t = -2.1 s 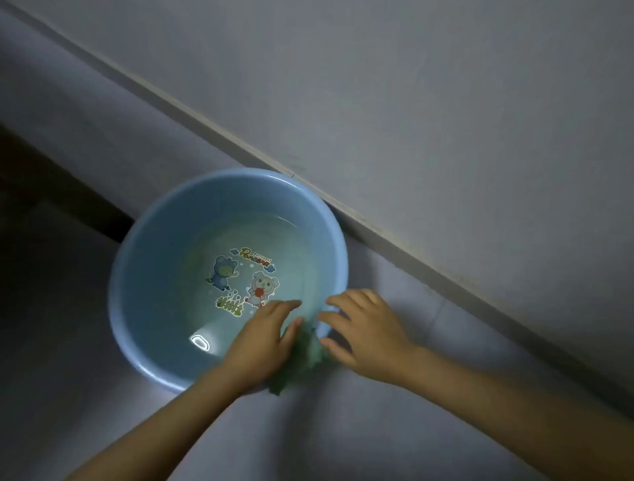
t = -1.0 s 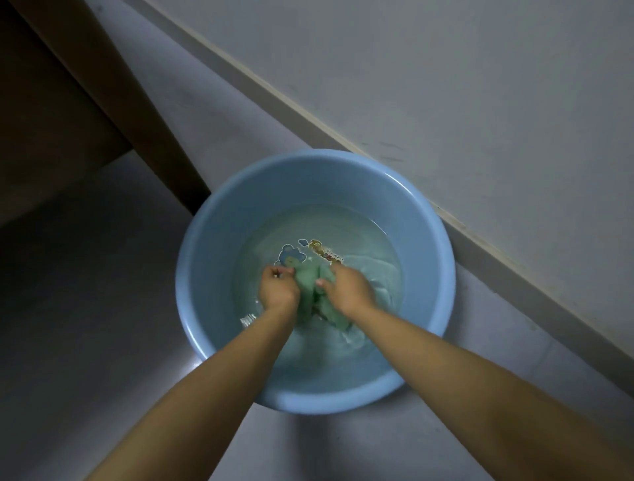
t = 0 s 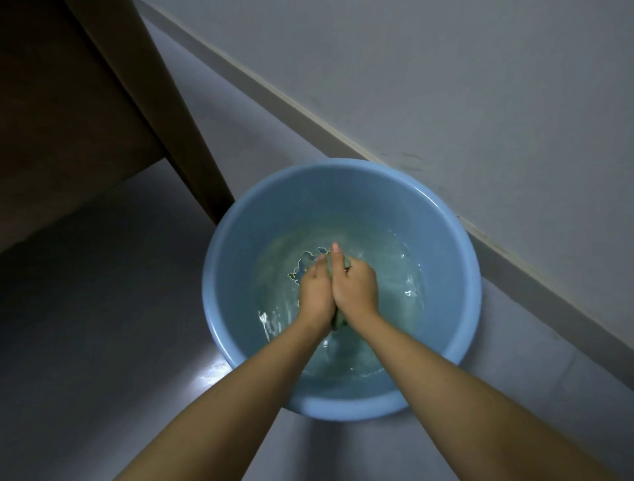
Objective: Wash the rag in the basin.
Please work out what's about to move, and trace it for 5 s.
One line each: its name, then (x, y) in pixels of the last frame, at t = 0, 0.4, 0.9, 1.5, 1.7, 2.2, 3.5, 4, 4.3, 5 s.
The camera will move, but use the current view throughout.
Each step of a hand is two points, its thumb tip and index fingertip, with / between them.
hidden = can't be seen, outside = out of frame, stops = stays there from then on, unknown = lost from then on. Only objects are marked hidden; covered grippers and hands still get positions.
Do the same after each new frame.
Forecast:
green and pink rag: (337, 288) (337, 303) (377, 243) (360, 265) (372, 266) (369, 271) (384, 282) (387, 282) (406, 299) (387, 289)
left hand: (323, 253)/(341, 270) (302, 268)/(306, 275) (368, 240)/(374, 247) (347, 240)/(352, 235) (364, 240)/(377, 226) (350, 243)/(345, 268) (376, 250)/(357, 292) (380, 278)/(387, 243) (398, 282)/(412, 266) (371, 254)/(353, 296)
right hand: (335, 244)/(340, 280) (363, 268)/(369, 280) (385, 194)/(380, 212) (362, 251)/(353, 258) (376, 236)/(369, 256) (377, 236)/(375, 260) (375, 281)/(381, 281) (382, 276)/(398, 299) (407, 303)/(392, 326) (377, 285)/(394, 288)

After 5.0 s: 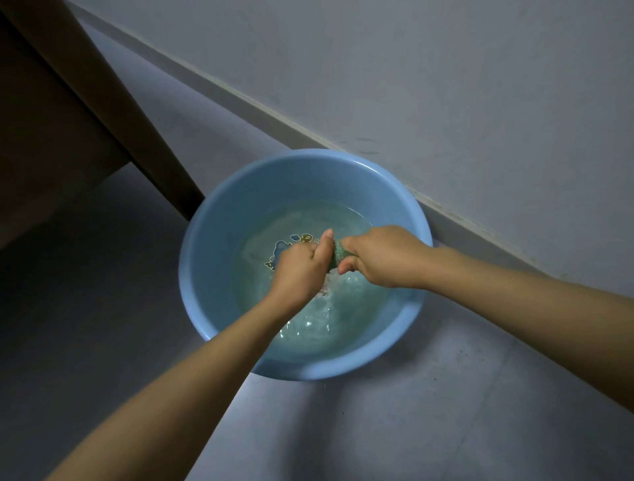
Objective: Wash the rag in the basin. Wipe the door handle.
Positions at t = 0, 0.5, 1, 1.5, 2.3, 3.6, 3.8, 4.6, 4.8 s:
green and pink rag: (338, 254) (337, 247) (339, 229) outside hidden hidden hidden hidden hidden
left hand: (328, 229)/(312, 267) (318, 225)/(320, 266) (323, 221)/(334, 215) unknown
right hand: (336, 256)/(352, 257) (340, 251)/(354, 246) (330, 233)/(339, 241) outside unknown

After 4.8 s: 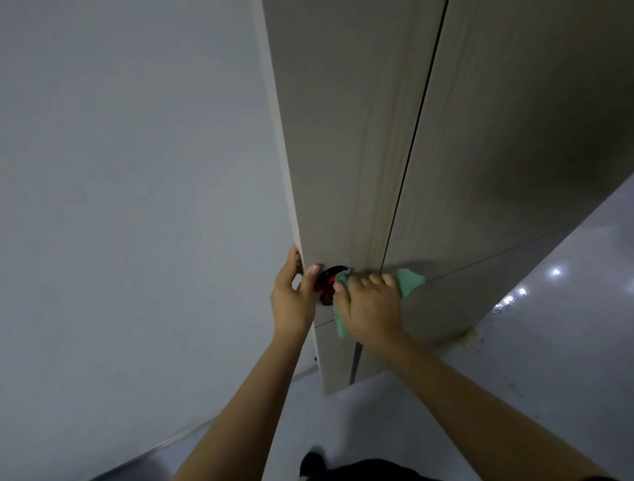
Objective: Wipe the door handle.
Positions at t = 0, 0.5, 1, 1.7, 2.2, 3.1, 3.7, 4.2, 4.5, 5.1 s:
green and pink rag: (374, 290) (373, 291) (358, 296) (385, 292) (388, 296) (400, 297) (386, 287) (427, 319) (527, 405) outside
light wooden door with black handles: (421, 178) (421, 181) (423, 178) (421, 181) (422, 177) (422, 189) (426, 203) (464, 223) (556, 318) outside
left hand: (314, 264)/(306, 243) (315, 264)/(300, 247) (315, 265)/(300, 247) (314, 266)/(300, 248) (315, 266)/(300, 248) (316, 264)/(302, 245) (317, 264)/(314, 255) (343, 308)/(333, 297) (447, 434)/(420, 418) outside
right hand: (342, 277)/(355, 294) (333, 274)/(352, 297) (328, 274)/(350, 293) (361, 273)/(370, 294) (386, 265)/(391, 284) (411, 258)/(388, 274) (374, 281)/(373, 286) (393, 315)/(394, 335) (500, 414)/(480, 406) outside

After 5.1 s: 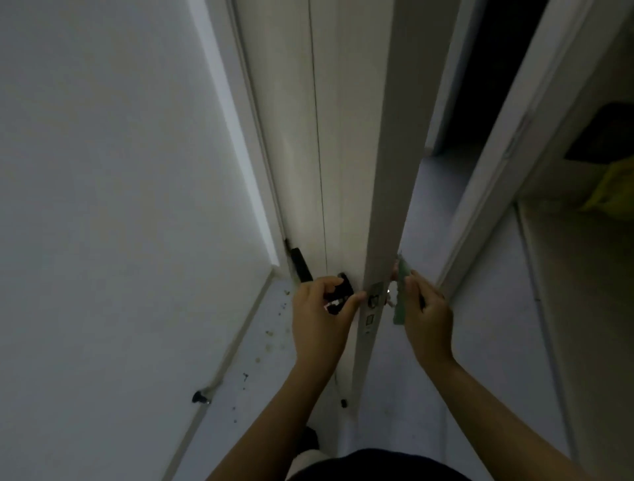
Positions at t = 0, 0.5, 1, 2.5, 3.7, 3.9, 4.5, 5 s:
green and pink rag: (400, 290) (460, 269) (467, 217) (454, 204) (481, 210) (475, 210) (475, 213) (467, 219)
light wooden door with black handles: (342, 178) (390, 117) (409, 112) (444, 90) (430, 95) (433, 95) (436, 91) (431, 94)
left hand: (363, 294)/(342, 283) (400, 227)/(403, 233) (438, 206)/(436, 214) (440, 191)/(443, 194) (443, 190)/(439, 190) (443, 191)/(441, 194) (443, 189)/(441, 193) (455, 184)/(456, 187)
right hand: (407, 281)/(402, 270) (480, 261)/(457, 278) (468, 209)/(481, 206) (467, 192)/(461, 198) (490, 189)/(497, 201) (490, 183)/(481, 203) (512, 190)/(482, 203) (513, 199)/(482, 210)

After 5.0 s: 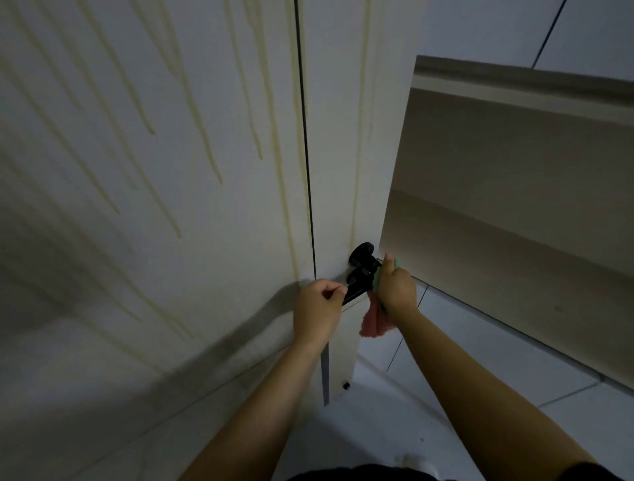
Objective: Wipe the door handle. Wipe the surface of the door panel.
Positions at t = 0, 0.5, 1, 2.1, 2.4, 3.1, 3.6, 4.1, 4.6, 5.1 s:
green and pink rag: (377, 300) (417, 303) (471, 309) hidden hidden hidden hidden hidden hidden hidden
light wooden door with black handles: (198, 218) (233, 251) (282, 314) hidden hidden hidden hidden hidden hidden hidden
left hand: (341, 285)/(345, 287) (371, 274)/(378, 292) (437, 337)/(456, 377) unknown
right hand: (390, 252)/(376, 281) (406, 261)/(410, 288) (467, 279)/(453, 287) unknown

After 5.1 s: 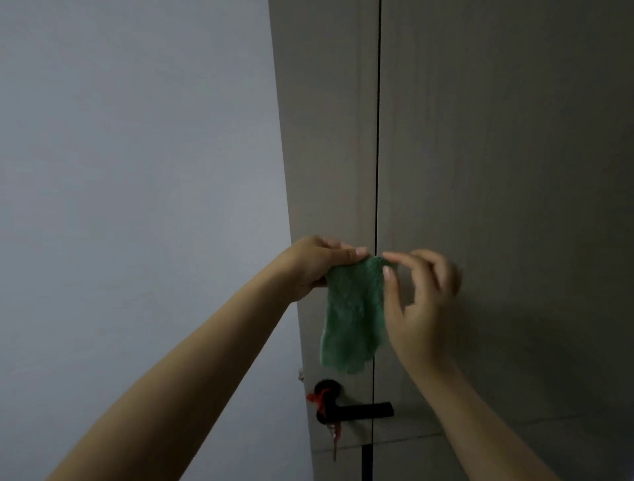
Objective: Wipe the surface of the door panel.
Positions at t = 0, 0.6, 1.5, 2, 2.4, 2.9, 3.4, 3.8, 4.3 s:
green and pink rag: (353, 312) (334, 77) outside outside outside outside outside outside (311, 78)
light wooden door with black handles: (461, 238) (461, 238) outside outside outside outside stops
left hand: (364, 252)/(363, 265) outside outside outside outside outside outside outside outside/(290, 8)
right hand: (392, 267)/(392, 255) (322, 38)/(345, 8) outside outside outside outside outside outside (328, 15)/(289, 40)

